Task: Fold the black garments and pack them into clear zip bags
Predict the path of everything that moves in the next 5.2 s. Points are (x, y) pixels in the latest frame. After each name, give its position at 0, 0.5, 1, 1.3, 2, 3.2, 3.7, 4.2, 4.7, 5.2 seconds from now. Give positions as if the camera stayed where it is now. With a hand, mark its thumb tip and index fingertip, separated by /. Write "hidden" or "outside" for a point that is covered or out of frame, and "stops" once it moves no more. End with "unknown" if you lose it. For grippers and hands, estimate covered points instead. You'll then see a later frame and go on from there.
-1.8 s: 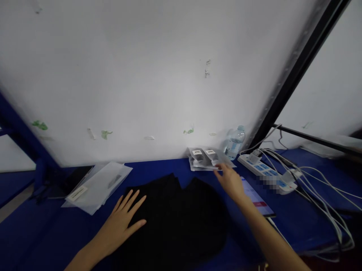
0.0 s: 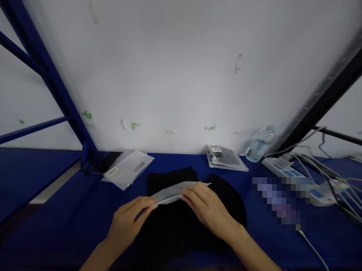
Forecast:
clear zip bag with barcode label: (176, 192) (178, 191) (180, 198) (179, 201) (134, 165) stops
black garment: hidden hidden (181, 202) (184, 207) (181, 216) (193, 208) (193, 212) (193, 216) (187, 208) (191, 206)
left hand: (154, 205)/(158, 205) (153, 205)/(157, 205) (158, 215)/(167, 214) (146, 207)/(153, 227) (120, 160)/(118, 158) (152, 186)/(153, 183) (147, 197)/(150, 194) unknown
right hand: (185, 198)/(180, 194) (209, 191)/(204, 182) (187, 207)/(180, 193) (195, 207)/(184, 202) (179, 242)/(175, 225) (228, 187)/(226, 187) (224, 185)/(222, 185) (249, 219)/(244, 216) (198, 182)/(198, 183) (217, 187)/(214, 186)

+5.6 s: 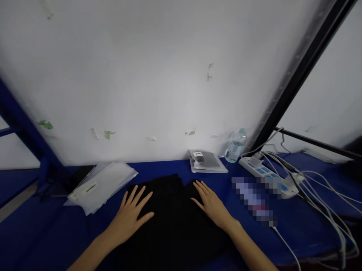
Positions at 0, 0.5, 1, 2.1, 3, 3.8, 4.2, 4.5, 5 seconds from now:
clear zip bag with barcode label: (206, 160) (204, 159) (203, 161) (146, 221) (160, 221) (147, 181) (106, 185) stops
black garment: hidden hidden hidden hidden (159, 228) (161, 219) (167, 229) (154, 230) (169, 223)
left hand: (150, 212)/(153, 192) (153, 212)/(155, 192) (152, 210)/(154, 191) (125, 231)/(131, 233) (127, 240)/(136, 242) (123, 181)/(129, 180) (85, 181)/(81, 175) (143, 227)/(146, 227) (146, 231)/(146, 233)
right hand: (192, 198)/(193, 184) (210, 169)/(209, 167) (208, 162)/(208, 162) (160, 219)/(154, 214) (170, 233)/(157, 220) (170, 246)/(155, 237) outside/(153, 240) (163, 235)/(158, 230) (186, 216)/(191, 194)

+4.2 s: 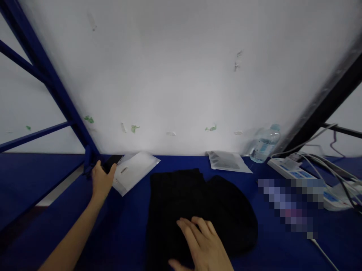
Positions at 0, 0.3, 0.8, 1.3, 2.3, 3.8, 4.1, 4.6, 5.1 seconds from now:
black garment: (187, 217) (175, 215) (190, 212) (200, 214) (202, 222) (198, 206) (197, 204) (195, 211) (195, 211)
left hand: (118, 166)/(115, 161) (166, 211)/(168, 212) (169, 215)/(168, 216) (155, 195)/(156, 193) unknown
right hand: (169, 254)/(175, 223) (185, 220)/(180, 215) (207, 208)/(212, 188) (243, 188)/(243, 185) (263, 214)/(258, 212) (225, 175)/(225, 179) (221, 177)/(222, 179) (234, 168)/(230, 167) (227, 156)/(226, 157)

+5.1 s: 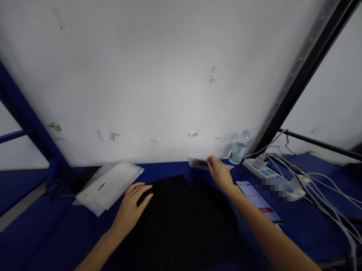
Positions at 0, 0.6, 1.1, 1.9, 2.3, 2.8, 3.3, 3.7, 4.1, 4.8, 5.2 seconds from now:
clear zip bag, plain frosted face: (208, 163) (171, 201) (169, 209) (172, 212) (177, 218) (173, 198) (135, 190) (108, 184) stops
black garment: hidden hidden hidden hidden (172, 228) (172, 230) (173, 231) (167, 223) (179, 219) (180, 222) (181, 226)
left hand: (149, 194)/(152, 186) (147, 205)/(150, 209) (141, 221)/(146, 223) (144, 228)/(149, 230) (148, 233)/(151, 236) (148, 192)/(154, 189) unknown
right hand: (209, 161)/(208, 162) (175, 196)/(171, 190) (190, 204)/(186, 201) (191, 219)/(186, 218) (186, 222)/(179, 226) (187, 242)/(171, 232) outside/(161, 233) (182, 225)/(178, 220) (204, 211)/(207, 194) (212, 185)/(213, 178) (210, 187)/(206, 185)

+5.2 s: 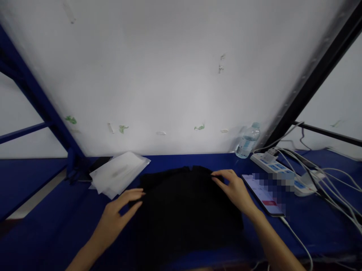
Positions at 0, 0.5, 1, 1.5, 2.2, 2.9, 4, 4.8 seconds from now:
right hand: (214, 177)/(211, 176) (234, 209)/(228, 205) (187, 171)/(186, 170) (208, 174)/(209, 170) (216, 176)/(217, 169) (197, 192)/(201, 178) (205, 180)/(202, 173) (206, 180)/(202, 174)

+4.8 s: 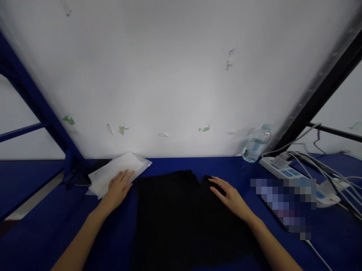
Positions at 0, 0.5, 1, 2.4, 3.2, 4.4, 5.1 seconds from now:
clear zip bag, plain frosted face: (117, 173) (103, 185) stops
stack of empty clear zip bags: (116, 178) (106, 185) stops
left hand: (129, 182)/(133, 173) (128, 181)/(128, 179) (132, 178)/(135, 170) (145, 183)/(147, 177) (145, 183)/(147, 177) (141, 179)/(142, 173) (141, 182)/(142, 181)
right hand: (212, 187)/(208, 180) (212, 188)/(208, 180) (212, 188)/(208, 181) (213, 188)/(209, 180) (212, 187)/(209, 180) (214, 177)/(212, 174) (190, 172)/(187, 172)

